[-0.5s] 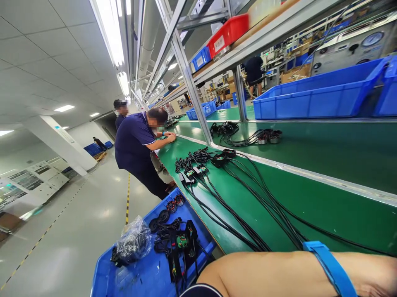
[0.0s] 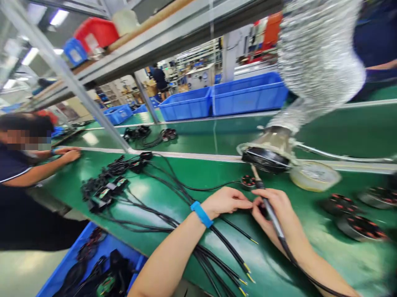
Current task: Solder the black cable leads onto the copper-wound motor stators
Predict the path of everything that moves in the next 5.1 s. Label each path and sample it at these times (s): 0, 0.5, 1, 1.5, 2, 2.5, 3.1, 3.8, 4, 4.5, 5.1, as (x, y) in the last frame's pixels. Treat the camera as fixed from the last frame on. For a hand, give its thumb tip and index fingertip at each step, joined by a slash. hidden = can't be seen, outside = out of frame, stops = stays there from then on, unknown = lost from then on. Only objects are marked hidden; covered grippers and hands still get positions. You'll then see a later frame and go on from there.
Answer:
soldering iron: (269, 210) (275, 215) (272, 214) (271, 212) (273, 213) (276, 215) (274, 214) (269, 213) (264, 212) (266, 215) (312, 217)
copper-wound motor stator: (263, 210) (266, 212) (265, 212) (263, 212) (262, 212) (260, 209) (260, 208) (257, 209) (257, 209) (255, 209) (253, 209)
left hand: (260, 206)/(250, 209) (258, 214)/(250, 207) (260, 198)/(249, 209) (264, 210)/(251, 208) (260, 205)/(250, 209) (264, 210)/(248, 212) (253, 200)/(244, 207) (251, 200)/(243, 208) (252, 201)/(243, 209) (257, 205)/(250, 211) (248, 189)/(245, 196)
right hand: (258, 202)/(255, 192) (264, 206)/(258, 193) (265, 207)/(256, 193) (264, 208)/(256, 194) (264, 207)/(258, 193) (266, 205)/(260, 194) (259, 210)/(259, 194) (260, 209)/(254, 196) (259, 207)/(253, 195) (260, 209)/(253, 198) (299, 203)/(302, 191)

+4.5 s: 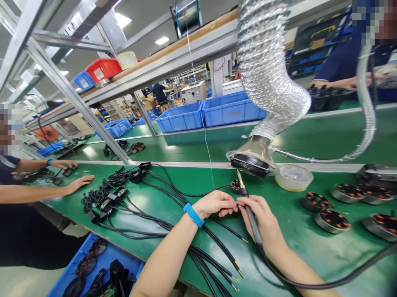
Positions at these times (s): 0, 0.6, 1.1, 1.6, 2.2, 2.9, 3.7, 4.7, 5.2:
soldering iron: (249, 213) (280, 210) (253, 204) (245, 197) (263, 203) (330, 233) (330, 224) (372, 239) (360, 239)
copper-wound motor stator: (236, 186) (236, 186) (236, 186) (236, 186) (236, 186) (240, 194) (223, 159) hidden hidden
copper-wound motor stator: (242, 210) (241, 210) (241, 210) (241, 210) (241, 210) (244, 214) (226, 168) (230, 169) (230, 169)
black cable lead: (173, 191) (192, 195) stops
left hand: (240, 204)/(237, 211) (234, 191)/(233, 199) (228, 184)/(226, 189) (231, 186)/(230, 192) (232, 179)/(229, 183) (240, 207)/(248, 196) (223, 166)/(224, 160) unknown
right hand: (244, 208)/(238, 199) (271, 199)/(271, 188) (249, 198)/(239, 185) (239, 193)/(232, 184) (254, 196)/(247, 185) (314, 216)/(310, 206) (311, 209)/(310, 199) (348, 223)/(349, 210) (349, 232)/(339, 214)

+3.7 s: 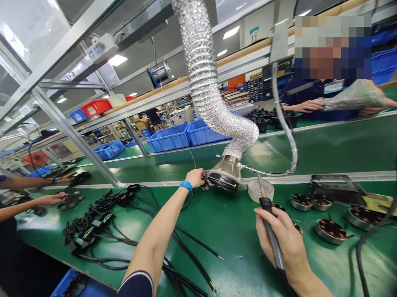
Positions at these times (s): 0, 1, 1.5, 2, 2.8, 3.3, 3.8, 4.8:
soldering iron: (270, 229) (301, 239) (299, 241) (295, 237) (297, 236) (297, 232) (247, 230) (235, 235)
copper-wound motor stator: (294, 229) (294, 229) (294, 229) (294, 229) (282, 230) (284, 230) (239, 233) (225, 230)
solder wire: (192, 157) hidden hidden (199, 174) (181, 162) (174, 163) (177, 168) (184, 171)
right hand: (259, 217)/(256, 209) (286, 227)/(285, 216) (291, 236)/(284, 221) (286, 232)/(282, 217) (275, 227)/(285, 214) (277, 226)/(285, 215) (233, 233)/(235, 218) (230, 240)/(224, 224)

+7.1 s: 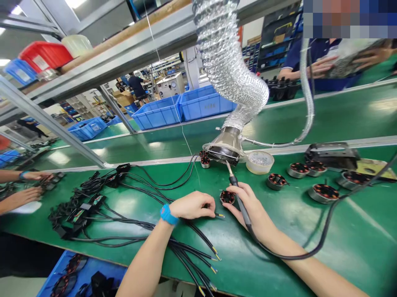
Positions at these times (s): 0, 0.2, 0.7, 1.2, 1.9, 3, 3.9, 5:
soldering iron: (239, 200) (231, 197) (231, 201) (228, 197) (231, 199) (224, 206) (224, 198) (249, 200)
copper-wound motor stator: (228, 197) (221, 196) (220, 203) (220, 197) (222, 199) hidden hidden (219, 197)
black cable lead: (195, 212) (189, 200) (194, 198) (192, 194) (196, 195) (201, 203) (196, 196) (197, 190)
left hand: (218, 218)/(214, 216) (214, 197)/(213, 195) (215, 197)/(214, 199) (209, 193)/(207, 195) (212, 194)/(207, 196) (218, 209)/(215, 206) (216, 198)/(212, 202) (210, 189)/(209, 193)
right hand: (228, 202)/(227, 190) (222, 200)/(221, 190) (223, 197)/(219, 189) (215, 196)/(217, 186) (213, 199)/(219, 188) (214, 205)/(210, 197) (218, 194)/(211, 190) (233, 189)/(226, 196)

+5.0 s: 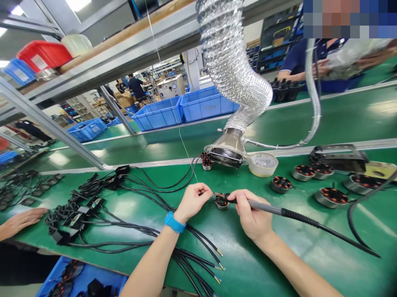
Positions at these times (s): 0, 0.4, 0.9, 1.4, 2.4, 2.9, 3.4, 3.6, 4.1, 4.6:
soldering iron: (256, 205) (259, 199) (257, 198) (260, 198) (240, 200) (225, 200) (225, 202) (233, 200) (234, 195) (235, 195)
solder wire: (184, 144) (183, 145) (183, 144) (184, 144) (185, 143) (189, 152) (190, 151) (192, 147) (186, 144) (185, 145)
left hand: (213, 193)/(212, 197) (213, 193)/(212, 197) (213, 193)/(212, 197) (214, 193)/(213, 197) (215, 193)/(213, 197) (216, 197)/(213, 202) (219, 197)/(212, 204) (221, 196)/(213, 202) (214, 195)/(212, 199) (213, 196)/(213, 200)
right hand: (238, 192)/(230, 200) (244, 186)/(234, 194) (242, 186)/(233, 194) (246, 186)/(235, 193) (228, 191)/(221, 189) (220, 198)/(210, 187) (222, 205)/(213, 191) (226, 201)/(218, 188) (225, 197)/(220, 184) (223, 194)/(220, 181)

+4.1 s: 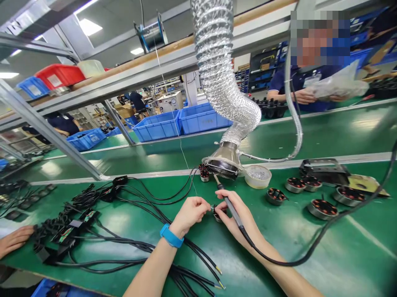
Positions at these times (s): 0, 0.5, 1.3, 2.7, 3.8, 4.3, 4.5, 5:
soldering iron: (230, 207) (231, 207) (250, 213) (256, 210) (230, 210) (223, 213) (222, 214) (226, 215)
right hand: (222, 209)/(217, 195) (220, 205)/(217, 193) (237, 203)/(229, 211) (242, 199)/(233, 207) (223, 211)/(217, 195) (219, 214)/(208, 201) stops

